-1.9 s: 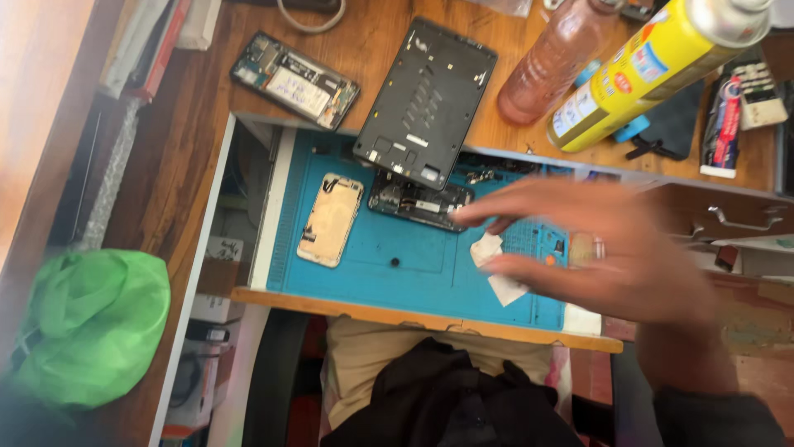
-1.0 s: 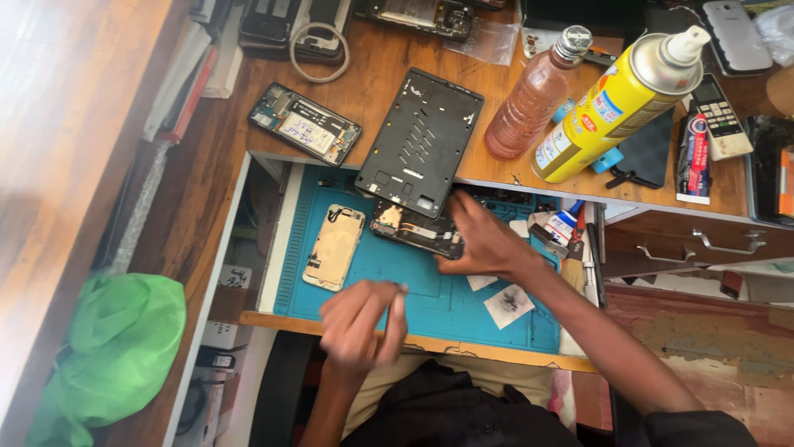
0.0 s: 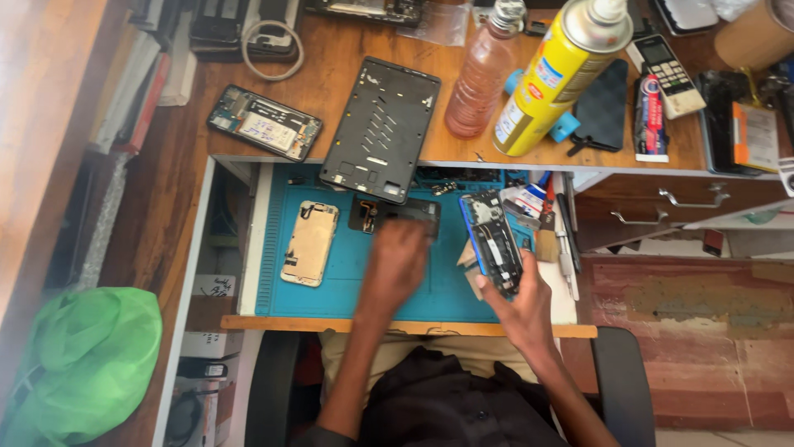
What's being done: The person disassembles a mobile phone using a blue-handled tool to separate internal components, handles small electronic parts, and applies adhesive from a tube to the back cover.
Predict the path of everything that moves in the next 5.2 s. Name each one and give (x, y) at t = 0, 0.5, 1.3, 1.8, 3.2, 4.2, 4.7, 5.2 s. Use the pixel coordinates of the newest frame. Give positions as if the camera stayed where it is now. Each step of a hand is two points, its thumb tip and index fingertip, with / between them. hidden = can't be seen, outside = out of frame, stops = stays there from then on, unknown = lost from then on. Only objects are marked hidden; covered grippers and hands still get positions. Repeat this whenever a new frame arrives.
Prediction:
opened black phone chassis with blue rim: (493, 242) (482, 255) (463, 251) (476, 238) stops
black phone panel with orange flex cable: (390, 217) (398, 218) (387, 249) (411, 249) (444, 260) (430, 275) (426, 302) (425, 300)
left hand: (432, 248)/(435, 226) (439, 243)/(429, 208) (417, 295)/(418, 276) (403, 261)/(388, 242) (453, 237)/(438, 214) (426, 258)/(436, 237) (421, 284)/(436, 256) (420, 280)/(438, 253)
right hand: (479, 277)/(503, 253) (463, 296)/(499, 258) (482, 255)/(484, 243) (443, 270)/(437, 255) (478, 247)/(471, 240) (492, 226)/(499, 208) (550, 220)/(572, 201) (663, 168)/(652, 145)

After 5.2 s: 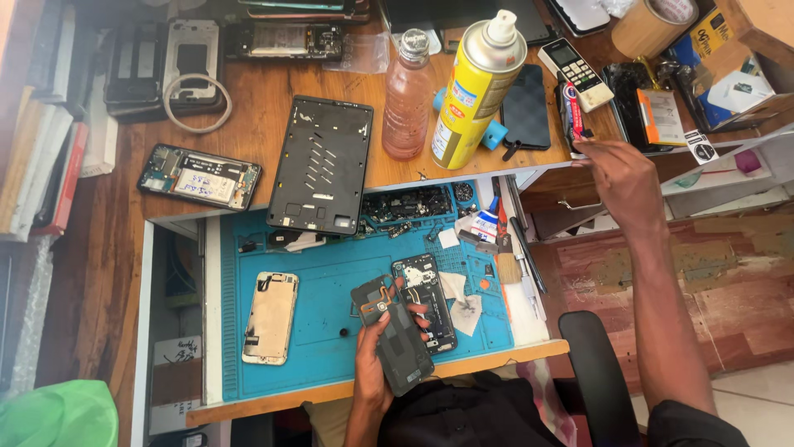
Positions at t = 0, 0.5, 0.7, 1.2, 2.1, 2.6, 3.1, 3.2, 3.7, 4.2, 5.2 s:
black phone panel with orange flex cable: (392, 335) (395, 337) (404, 335) (406, 328) (392, 297) (385, 302) (393, 304) (391, 306) (354, 295) (331, 294) (309, 306)
red and navy adhesive tube: (573, 120) (670, 91) (549, 209) hidden hidden (351, 379) stops
blue electric rotary tool with metal tip: (475, 122) (475, 122) (475, 122) (475, 122) (475, 122) (475, 122) (486, 115) (451, 96) (639, 187) (477, 390) (480, 400)
left hand: (385, 313)/(399, 281) (373, 304)/(407, 282) (376, 303)/(413, 282) (376, 295)/(401, 284) (397, 314)/(403, 302) (385, 300)/(400, 295) (400, 300)/(414, 305) (398, 303)/(414, 308) (365, 303)/(379, 256) (350, 295)/(374, 259) (361, 321)/(344, 258)
right hand: (595, 161)/(581, 142) (687, 131)/(688, 132) (578, 232)/(581, 225) (449, 309)/(443, 295) (437, 269)/(431, 249) (487, 232)/(481, 227) (498, 122)/(481, 92) (497, 106)/(482, 83) (655, 175)/(619, 165) (472, 382)/(442, 360) (472, 385)/(445, 371)

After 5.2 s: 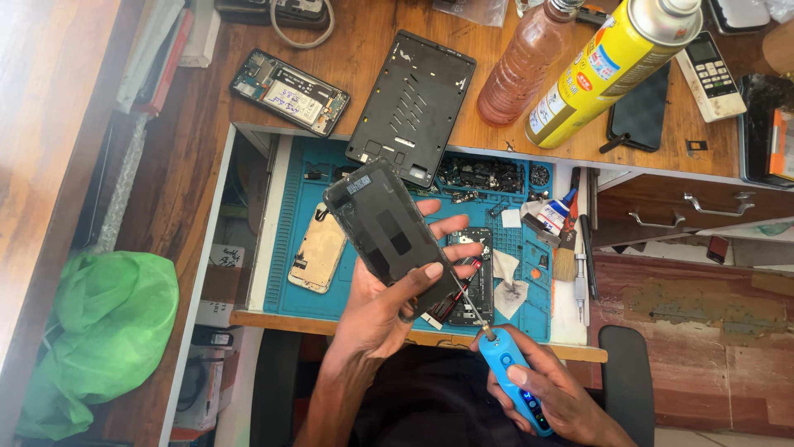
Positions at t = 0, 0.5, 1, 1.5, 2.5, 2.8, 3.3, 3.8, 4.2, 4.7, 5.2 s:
black phone panel with orange flex cable: (391, 238) (396, 242) (398, 245) (410, 248) (418, 255) (422, 252) (427, 259) (438, 266) stops
blue electric rotary tool with metal tip: (515, 380) (520, 379) (517, 382) (517, 382) (520, 381) (521, 379) (520, 379) (516, 378) (520, 375) (521, 371) (517, 361)
left hand: (441, 266)/(432, 204) (452, 275)/(439, 217) (453, 278)/(435, 224) (457, 283)/(447, 229) (472, 290)/(457, 235) (474, 289)/(467, 240) (474, 299)/(479, 268) (440, 256)/(485, 270) (443, 256)/(489, 260) (442, 258)/(488, 260) (442, 263)/(487, 259)
right hand: (513, 364)/(481, 345) (516, 369)/(486, 336) (513, 367)/(484, 336) (515, 364)/(484, 341) (519, 364)/(487, 338) (518, 363)/(486, 336) (519, 364)/(489, 330) (515, 362)/(487, 332) (514, 364)/(495, 331) (517, 358)/(496, 321) (512, 349)/(488, 311)

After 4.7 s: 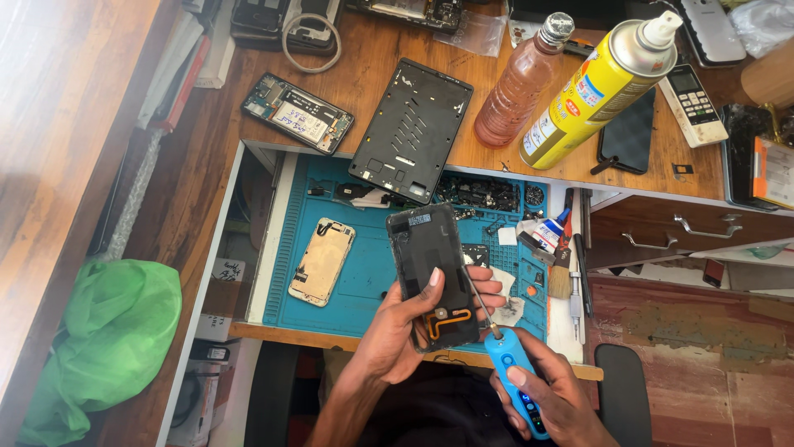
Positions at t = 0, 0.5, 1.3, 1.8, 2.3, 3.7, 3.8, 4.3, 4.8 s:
black phone panel with orange flex cable: (433, 277) (434, 280) (444, 293) (447, 320) (457, 343) (437, 344) (437, 344) (428, 334) (428, 333)
blue electric rotary tool with metal tip: (516, 382) (512, 371) (516, 361) (538, 335) (541, 329) (544, 329) stops
left hand: (438, 268)/(482, 270) (438, 272)/(480, 270) (451, 291)/(483, 278) (453, 315)/(486, 294) (461, 329)/(478, 272) (431, 288)/(483, 277) (431, 288)/(482, 277) (422, 281)/(468, 264) (422, 279)/(472, 265)
right hand: (512, 369)/(492, 334) (507, 359)/(483, 324) (514, 347)/(492, 314) (538, 317)/(521, 289) (531, 337)/(518, 292) (531, 349)/(512, 295) stops

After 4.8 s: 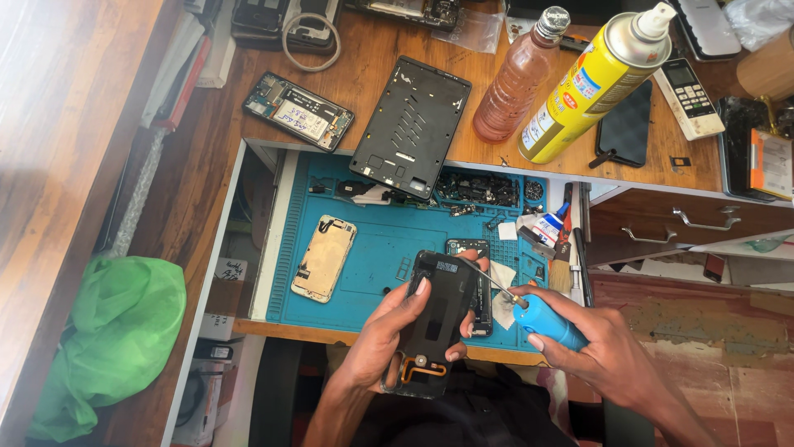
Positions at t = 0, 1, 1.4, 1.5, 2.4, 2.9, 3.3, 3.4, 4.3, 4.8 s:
black phone panel with orange flex cable: (431, 324) (446, 321) (442, 328) (439, 326) (441, 328) (439, 330) (438, 341) (420, 272) (405, 259) (402, 255)
blue electric rotary tool with metal tip: (550, 323) (545, 308) (543, 306) (540, 305) (538, 305) (565, 292) (519, 272) (514, 272) (497, 381) (496, 383)
left hand: (424, 271)/(473, 257) (451, 278)/(476, 230) (448, 281)/(481, 256) (445, 280)/(478, 257) (450, 276)/(479, 259) (429, 265)/(471, 236) (401, 250)/(471, 223) (432, 284)/(447, 213) (396, 228)/(451, 229) (389, 224)/(447, 232)
right hand: (529, 340)/(519, 288) (532, 329)/(522, 269) (531, 328)/(519, 270) (530, 329)/(518, 270) (519, 325)/(514, 274) (541, 308)/(533, 265) (494, 290)/(492, 243) (485, 269)/(494, 233) (474, 374)/(456, 336) (477, 374)/(461, 342)

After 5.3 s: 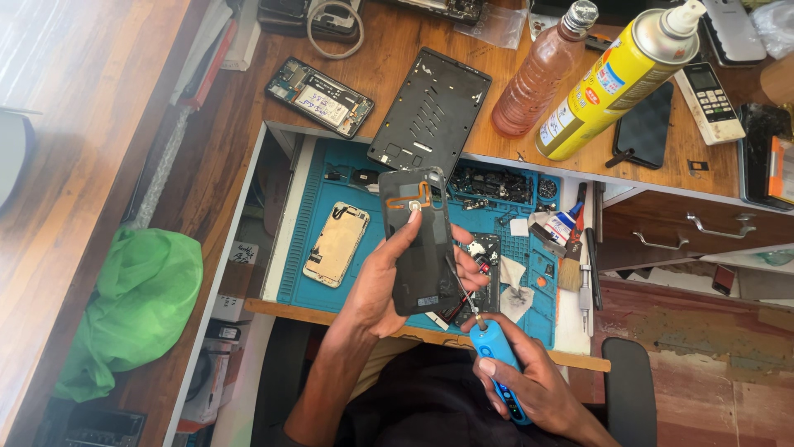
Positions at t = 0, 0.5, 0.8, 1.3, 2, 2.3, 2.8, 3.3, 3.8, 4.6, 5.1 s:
black phone panel with orange flex cable: (419, 241) (421, 244) (421, 245) (429, 243) (433, 251) (436, 255) (436, 255) (439, 260) (438, 265) (437, 273) (439, 275)
blue electric rotary tool with metal tip: (500, 371) (497, 364) (496, 363) (499, 354) (505, 341) (506, 339) (508, 345) (511, 344) (519, 334) (511, 343) (512, 337)
left hand: (409, 209)/(464, 236) (410, 216)/(466, 242) (409, 218)/(468, 243) (414, 216)/(476, 240) (418, 222)/(479, 246) (432, 232)/(485, 250) (438, 235)/(487, 243) (440, 240)/(487, 243) (444, 257)/(483, 246) (455, 257)/(466, 205) (457, 259)/(474, 216)
right hand: (484, 360)/(466, 329) (480, 356)/(466, 323) (480, 354)/(466, 318) (485, 346)/(473, 304) (489, 336)/(480, 284) (493, 333)/(486, 277) (493, 339)/(481, 293) (495, 339)/(482, 298) (516, 317)/(502, 281) (491, 336)/(479, 305) (495, 328)/(481, 297)

